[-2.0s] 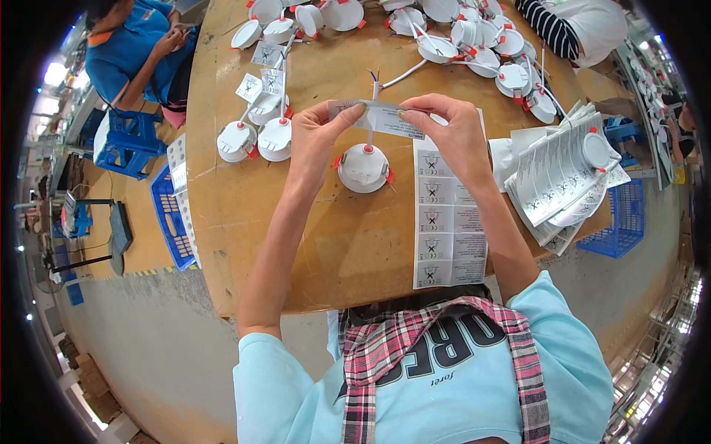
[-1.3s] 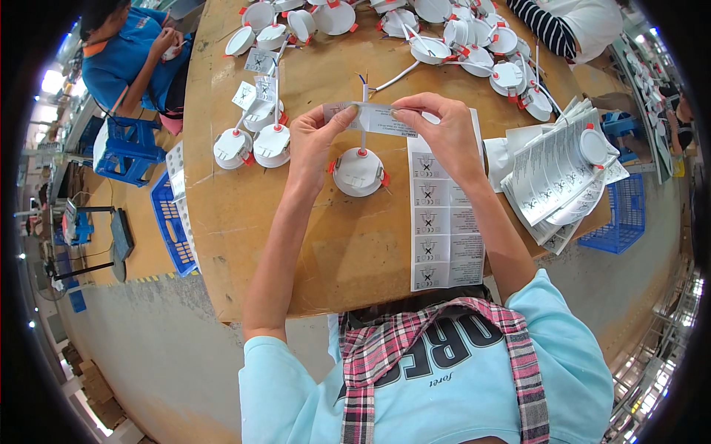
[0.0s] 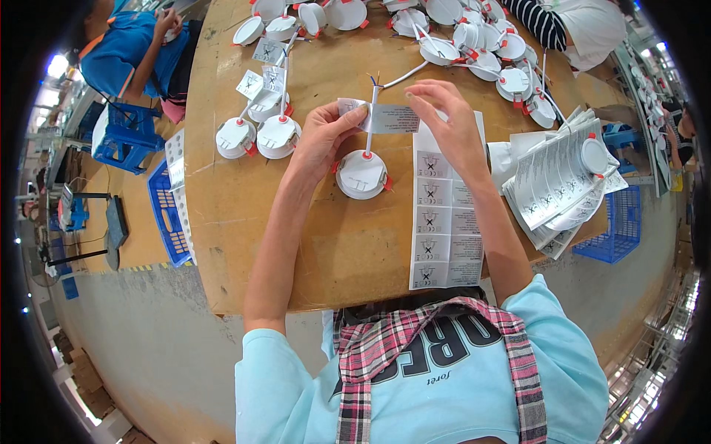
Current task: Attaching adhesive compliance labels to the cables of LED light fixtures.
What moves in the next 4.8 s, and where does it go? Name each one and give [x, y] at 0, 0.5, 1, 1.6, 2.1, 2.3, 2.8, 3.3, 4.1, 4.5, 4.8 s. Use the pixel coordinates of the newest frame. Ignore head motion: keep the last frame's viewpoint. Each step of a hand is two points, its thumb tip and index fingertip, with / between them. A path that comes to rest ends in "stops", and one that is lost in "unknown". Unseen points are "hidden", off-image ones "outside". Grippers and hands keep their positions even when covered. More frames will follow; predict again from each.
silver adhesive compliance label: [378, 118] [376, 119] [377, 119] [376, 118] [377, 113] [376, 113] [377, 112] [378, 123] [375, 136] [373, 131] [373, 125]
left hand: [359, 108]/[366, 109] [363, 110]/[369, 110] [369, 108]/[371, 108] [367, 111]/[369, 106] [363, 107]/[366, 104] [366, 109]/[368, 104] [366, 110]/[368, 105] [349, 88]/[364, 83] [376, 99]/[400, 101] [370, 106]/[387, 90] [375, 108]/[381, 103]
right hand: [413, 100]/[412, 93] [378, 104]/[385, 101] [379, 108]/[386, 107] [379, 113]/[379, 107] [377, 132]/[381, 109] [378, 128]/[382, 110] [378, 125]/[377, 110] [385, 131]/[385, 115] [389, 140]/[390, 127] [386, 137]/[392, 123] [387, 130]/[394, 116]

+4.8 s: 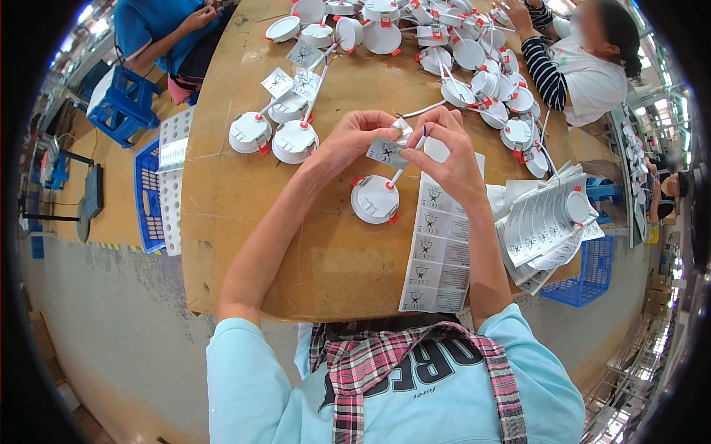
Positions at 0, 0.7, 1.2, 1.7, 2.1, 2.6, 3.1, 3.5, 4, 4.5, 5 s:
round white LED downlight with red clips and cable: [375, 200] [378, 194] [375, 195] [378, 194] [384, 197] [385, 169] stops
silver adhesive compliance label: [392, 150] [398, 141] [395, 146] [410, 152] [414, 153] [413, 159] [400, 138] [404, 120] stops
left hand: [398, 135]/[401, 131] [383, 134]/[391, 130] [374, 124]/[386, 122] [428, 130]/[418, 119] [424, 122]/[415, 116] [387, 81]/[380, 70] [390, 130]/[385, 131] [393, 112]/[390, 115] [393, 107]/[390, 108] stops
right hand: [407, 157]/[416, 146] [414, 145]/[419, 142] [410, 151]/[417, 143] [415, 153]/[416, 131] [425, 148]/[425, 140] [426, 155]/[426, 140] [421, 141]/[424, 121] [423, 124]/[422, 119] [424, 117]/[423, 111] stops

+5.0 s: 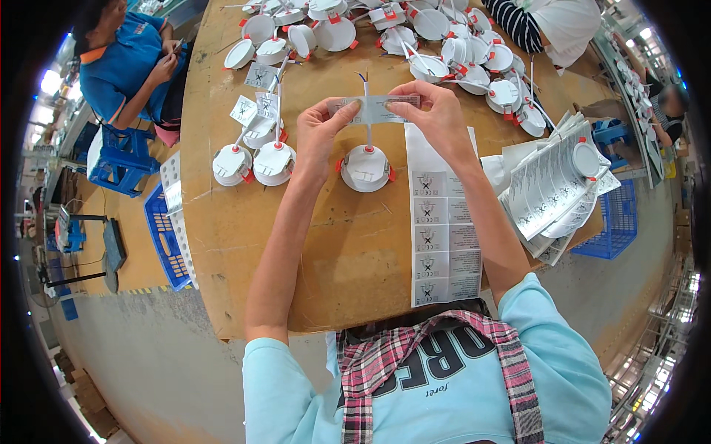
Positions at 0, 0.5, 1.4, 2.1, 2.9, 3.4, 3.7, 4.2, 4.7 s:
round white LED downlight with red clips and cable: [366, 168] [366, 168] [359, 176] [366, 176] [377, 198] [378, 197] [378, 190] [379, 183] [379, 180]
silver adhesive compliance label: [373, 110] [373, 112] [386, 120] [382, 119] [373, 152] [373, 155] [376, 138] [381, 125] [382, 119]
left hand: [355, 104]/[357, 104] [357, 106]/[363, 107] [374, 113]/[375, 103] [386, 178]/[366, 146] [358, 85]/[414, 102] [380, 118]/[394, 112] [370, 115]/[379, 112] [363, 122]/[370, 115] [363, 119]/[371, 114]
right hand: [391, 105]/[394, 99] [402, 101]/[408, 87] [385, 120]/[392, 114] [387, 129]/[391, 114] [385, 160]/[381, 146] [386, 151]/[390, 139] [392, 142]/[400, 129] [397, 126]/[401, 120] [398, 119]/[396, 112]

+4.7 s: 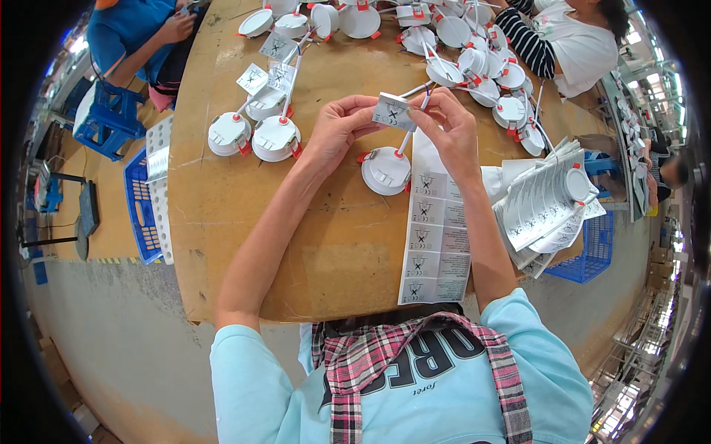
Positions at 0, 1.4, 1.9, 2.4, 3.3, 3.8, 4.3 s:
right hand: [413, 114]/[411, 108] [415, 109]/[415, 106] [415, 109]/[414, 106] [413, 111]/[414, 108] [407, 109]/[412, 89] [405, 113]/[407, 93] [403, 117]/[400, 111]

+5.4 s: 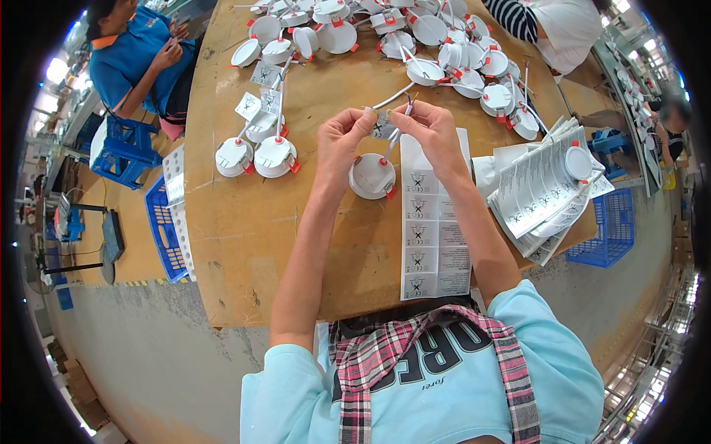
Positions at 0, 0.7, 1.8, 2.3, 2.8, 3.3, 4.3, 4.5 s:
round white LED downlight with red clips and cable: [372, 176] [372, 182] [373, 175] [370, 173] [366, 173] [370, 174] [363, 188] [357, 191]
left hand: [372, 114]/[377, 120] [366, 110]/[368, 112] [372, 118]/[375, 125] [367, 115]/[375, 123] [357, 111]/[365, 120] [352, 110]/[366, 119] [338, 172]/[371, 156] [336, 176]/[370, 162]
right hand: [393, 116]/[391, 117] [388, 116]/[382, 118] [400, 108]/[392, 116] [393, 113]/[392, 126] [384, 127]/[384, 130] [388, 116]/[383, 124] [394, 114]/[380, 115] [398, 127]/[384, 121]

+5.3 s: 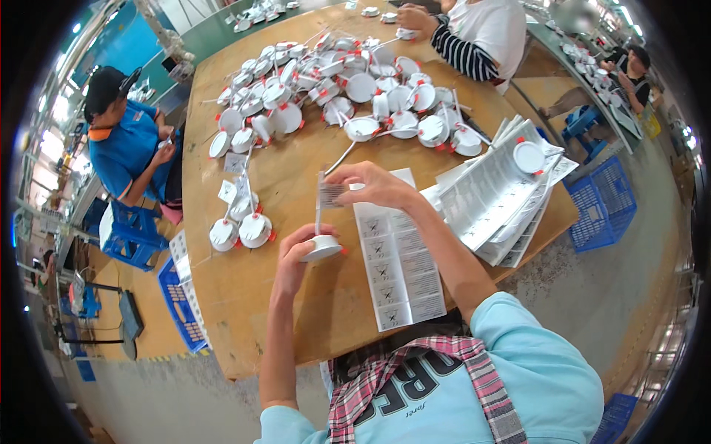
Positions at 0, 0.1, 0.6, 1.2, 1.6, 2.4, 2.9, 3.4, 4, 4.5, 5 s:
round white LED downlight with red clips and cable: [320, 248] [307, 236] [260, 211] [253, 200] stops
silver adhesive compliance label: [331, 194] [318, 179] [286, 176] [260, 161] stops
round white LED downlight with red clips and cable: [362, 128] [362, 128] [362, 128] [362, 128] [367, 124] [323, 191] [336, 216] [308, 217] stops
left hand: [313, 246]/[328, 231] [310, 239]/[312, 220] [276, 215]/[276, 199] [271, 190]/[261, 174] [365, 138]/[367, 121] [310, 177]/[312, 174] [296, 226]/[290, 213] [331, 218]/[300, 193] [372, 235]/[343, 207] [365, 214]/[355, 206] [354, 210]/[362, 215]
right hand: [340, 198]/[329, 188] [343, 182]/[333, 170] [349, 170]/[342, 164] [375, 141]/[367, 137] [385, 130]/[378, 125] [346, 170]/[335, 166] [341, 193]/[334, 189] [356, 162]/[352, 163] [381, 201]/[381, 200] [386, 210]/[384, 207] [372, 218]/[373, 210]

